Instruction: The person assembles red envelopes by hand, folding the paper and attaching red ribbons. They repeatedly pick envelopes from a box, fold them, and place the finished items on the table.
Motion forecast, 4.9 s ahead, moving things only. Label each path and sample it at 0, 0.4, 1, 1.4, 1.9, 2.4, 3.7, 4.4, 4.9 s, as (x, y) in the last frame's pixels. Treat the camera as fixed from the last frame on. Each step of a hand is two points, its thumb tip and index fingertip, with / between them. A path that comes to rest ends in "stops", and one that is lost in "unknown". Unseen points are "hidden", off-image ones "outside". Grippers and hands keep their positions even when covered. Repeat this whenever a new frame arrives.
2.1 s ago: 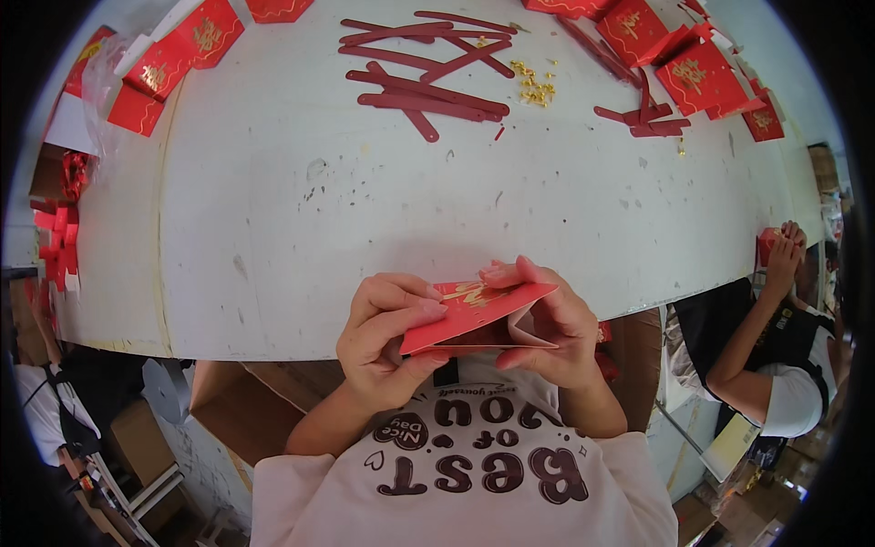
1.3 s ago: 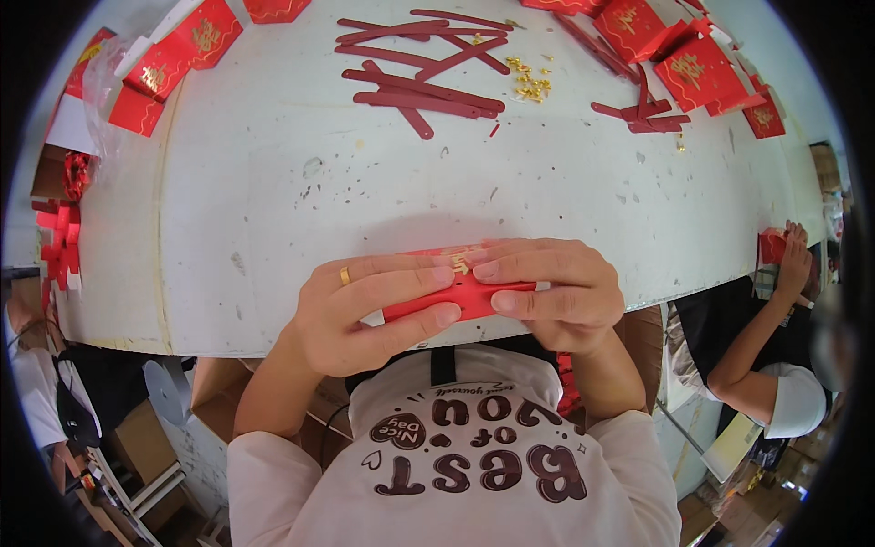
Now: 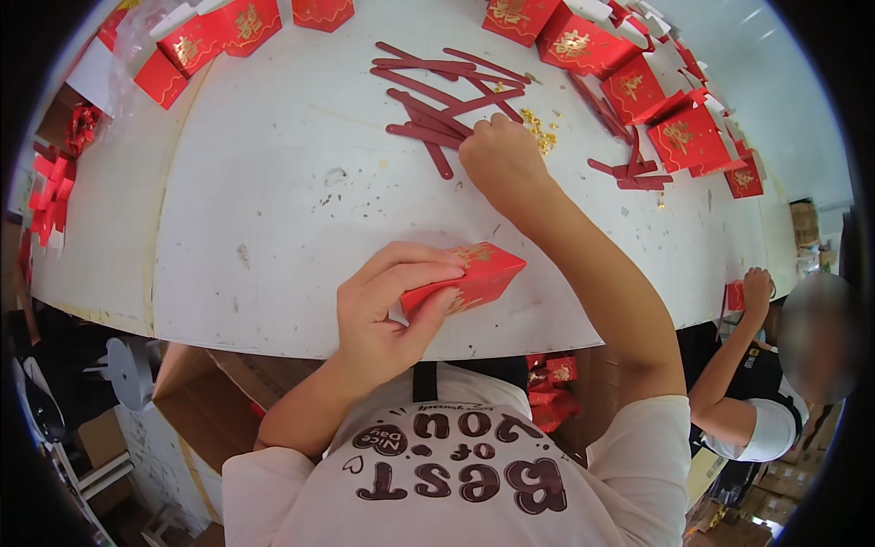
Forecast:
dark red handle strap: (444, 116) (559, 123) (503, 334) (469, 353) (452, 338) (439, 331) (472, 331) (481, 344) (525, 202)
left hand: (446, 289)/(454, 271) (457, 280)/(467, 260) (463, 282)/(471, 255) (449, 286)/(460, 268) (448, 284)/(464, 267) (440, 281)/(459, 261) (460, 306)/(465, 279) (468, 312)/(474, 288) (476, 298)/(473, 277)
right hand: (486, 159)/(484, 160) (567, 158)/(549, 164) (498, 275)/(502, 259) (554, 193)/(556, 181) (552, 162)/(559, 153) (481, 323)/(497, 303) (469, 311)/(486, 283) (481, 325)/(480, 284) (526, 242)/(583, 229)

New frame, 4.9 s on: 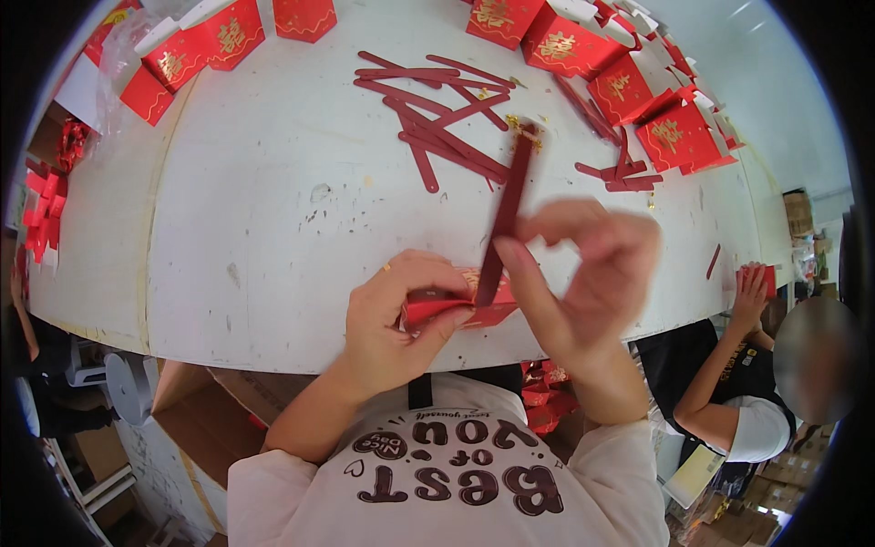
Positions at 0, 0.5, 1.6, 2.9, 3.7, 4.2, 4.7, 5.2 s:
red gift box with gold print: (468, 301) (474, 293) (461, 282) (460, 283) (448, 284) (451, 282) (450, 285) (456, 280)
dark red handle strap: (507, 215) (531, 240) (532, 323) (517, 366) (528, 338) (512, 353) (513, 342) (472, 340)
left hand: (463, 311)/(458, 291) (466, 322)/(461, 309) (467, 331)/(467, 315) (457, 335)/(469, 320) (458, 339)/(471, 326) (459, 336)/(470, 322) (460, 341)/(465, 309) (454, 326)/(462, 297)
right hand: (509, 256)/(564, 244) (552, 192)/(543, 158) (515, 320)/(472, 293) (507, 341)/(484, 301) (491, 344)/(466, 301) (501, 339)/(475, 293) (491, 344)/(484, 307) (489, 321)/(464, 294)

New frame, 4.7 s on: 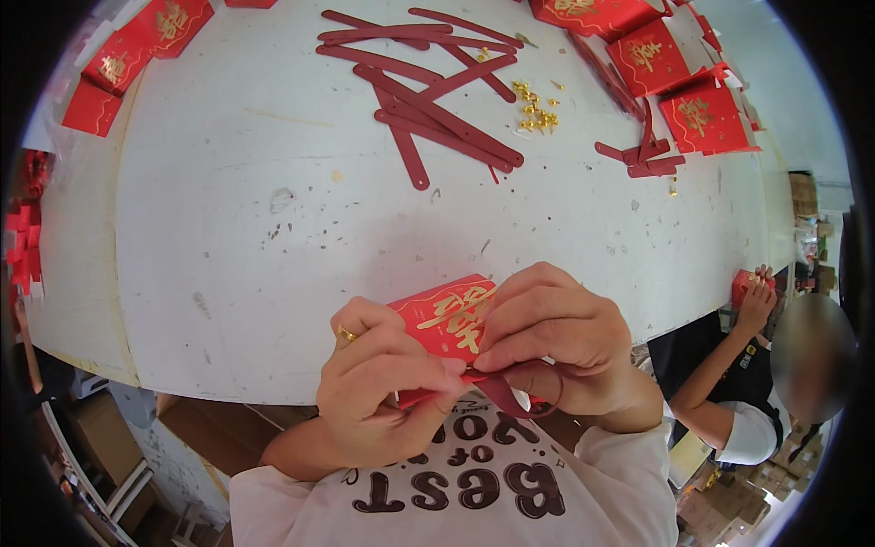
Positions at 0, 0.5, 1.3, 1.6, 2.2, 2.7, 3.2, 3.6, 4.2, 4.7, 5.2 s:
red gift box with gold print: (446, 325) (453, 323) (463, 330) (453, 331) (454, 345) (476, 355) (459, 370) (513, 372) hidden hidden hidden
red gift box with gold print: (90, 108) (90, 108) (90, 108) (90, 108) (90, 108) (90, 108) (90, 108) (90, 108) (104, 110) (372, 330) (445, 355)
dark red handle strap: (520, 397) (472, 395) (476, 410) (464, 425) (472, 381) (517, 323) (506, 335) (546, 370) hidden hidden hidden
left hand: (459, 383)/(464, 366) (452, 362)/(460, 340) (451, 372)/(458, 355) (451, 377)/(452, 359) (435, 355)/(453, 336) (470, 356)/(472, 335) (469, 358)/(476, 340) (496, 382)/(525, 343) (93, 108)/(87, 88) (251, 335)/(264, 332) (418, 424)/(378, 357)
right hand: (494, 396)/(487, 356) (493, 378)/(463, 362) (486, 380)/(488, 354) (483, 389)/(481, 368) (492, 373)/(492, 339) (522, 319)/(508, 291) (492, 374)/(490, 340) (569, 371)/(580, 352) (610, 375)/(618, 355) (422, 376)/(460, 216) (460, 418)/(500, 360)

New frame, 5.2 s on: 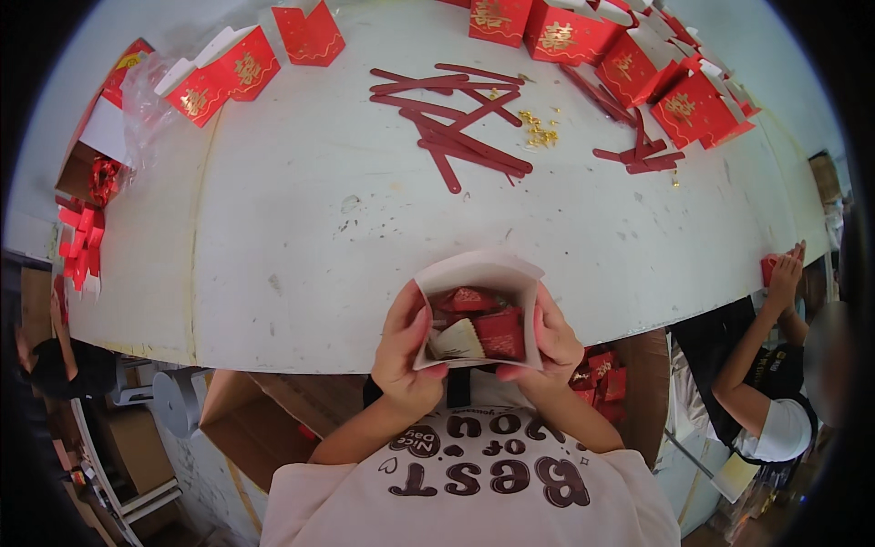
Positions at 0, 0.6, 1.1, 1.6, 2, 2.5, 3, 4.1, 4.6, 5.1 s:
red gift box with gold print: (477, 315) (479, 335) (464, 302) (500, 320) (475, 321) (474, 320) (463, 287) (459, 281) (451, 274) (460, 279)
dark red handle strap: hidden hidden hidden hidden (469, 142) (469, 142) (469, 142) (563, 178) (450, 344) (459, 362)
left hand: (452, 374)/(419, 303) (447, 350)/(439, 322) (434, 339)/(400, 260) (440, 356)/(442, 322) (449, 329)/(452, 298) (454, 337)/(457, 332) (448, 313)/(453, 298) (448, 269)/(452, 252) (439, 274)/(442, 257) (444, 286)/(451, 270)
right hand: (491, 374)/(520, 306) (512, 360)/(532, 330) (491, 360)/(517, 283) (511, 355)/(510, 321) (504, 330)/(512, 291) (510, 320)/(502, 322) (526, 199)/(528, 183) (500, 241)/(500, 229) (467, 261)/(467, 253) (566, 147)/(559, 140)

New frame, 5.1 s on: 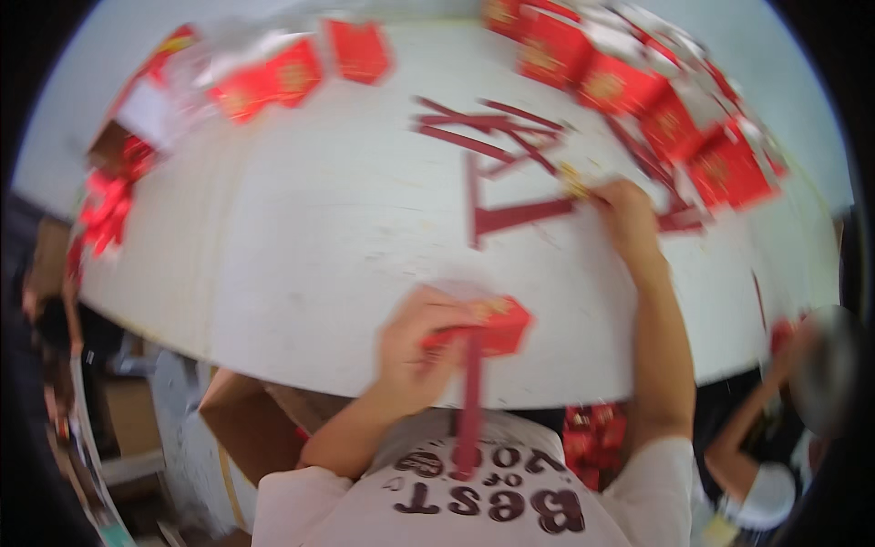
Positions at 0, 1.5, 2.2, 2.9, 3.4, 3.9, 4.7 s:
red gift box with gold print: (485, 328) (484, 324) (487, 323) (495, 344) (508, 346) (501, 345) (497, 340)
dark red handle strap: (470, 403) (572, 277) (503, 258) (549, 281) (541, 294) (587, 360) (520, 414)
small gold fastener pin: hidden (488, 332) (487, 330) (503, 362) (507, 368) hidden hidden
left hand: (469, 333)/(479, 320) (476, 326)/(484, 307) (476, 324)/(476, 309) (498, 370)/(492, 350) (502, 369)/(492, 356) (504, 384)/(498, 362) (504, 376)/(493, 362)
right hand: (604, 204)/(599, 196) (501, 349)/(497, 333) (493, 347)/(496, 332) (510, 375)/(512, 359) (550, 279)/(543, 255) (558, 335)/(543, 316) (529, 397)/(517, 356)

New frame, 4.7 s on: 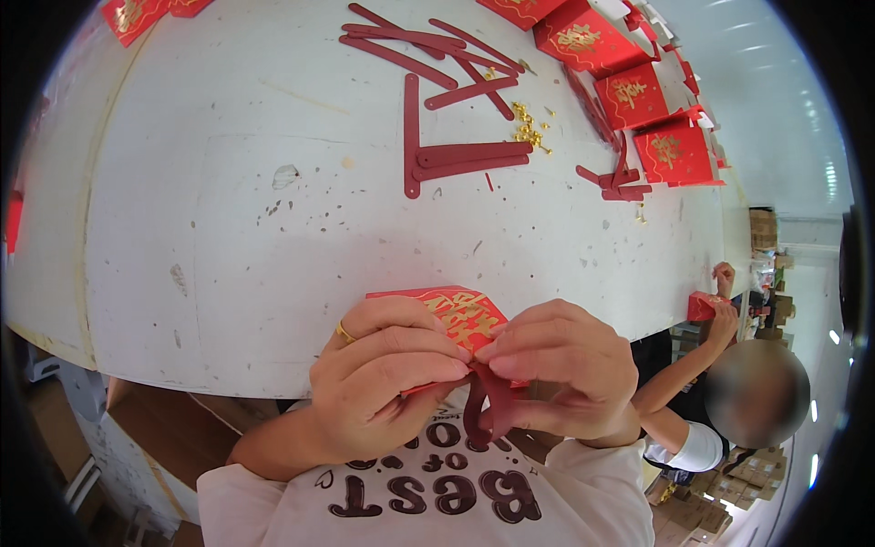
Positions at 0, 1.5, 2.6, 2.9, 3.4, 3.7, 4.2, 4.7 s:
red gift box with gold print: hidden hidden outside (492, 346) (492, 372) (493, 370) (506, 375) (477, 407)
dark red handle strap: (485, 413) (521, 364) hidden hidden hidden hidden hidden hidden
left hand: (460, 369)/(456, 364) (461, 372)/(456, 350) outside (310, 284)/(323, 276) (415, 399)/(410, 344) (395, 389)/(397, 344) (389, 371)/(389, 305) (357, 365)/(359, 286)
right hand: (496, 395)/(491, 358) (482, 363)/(489, 329) (581, 382)/(589, 368) (484, 375)/(586, 257) (470, 403)/(505, 339) (473, 387)/(478, 362) (472, 392)/(495, 369) (489, 484)/(521, 429)

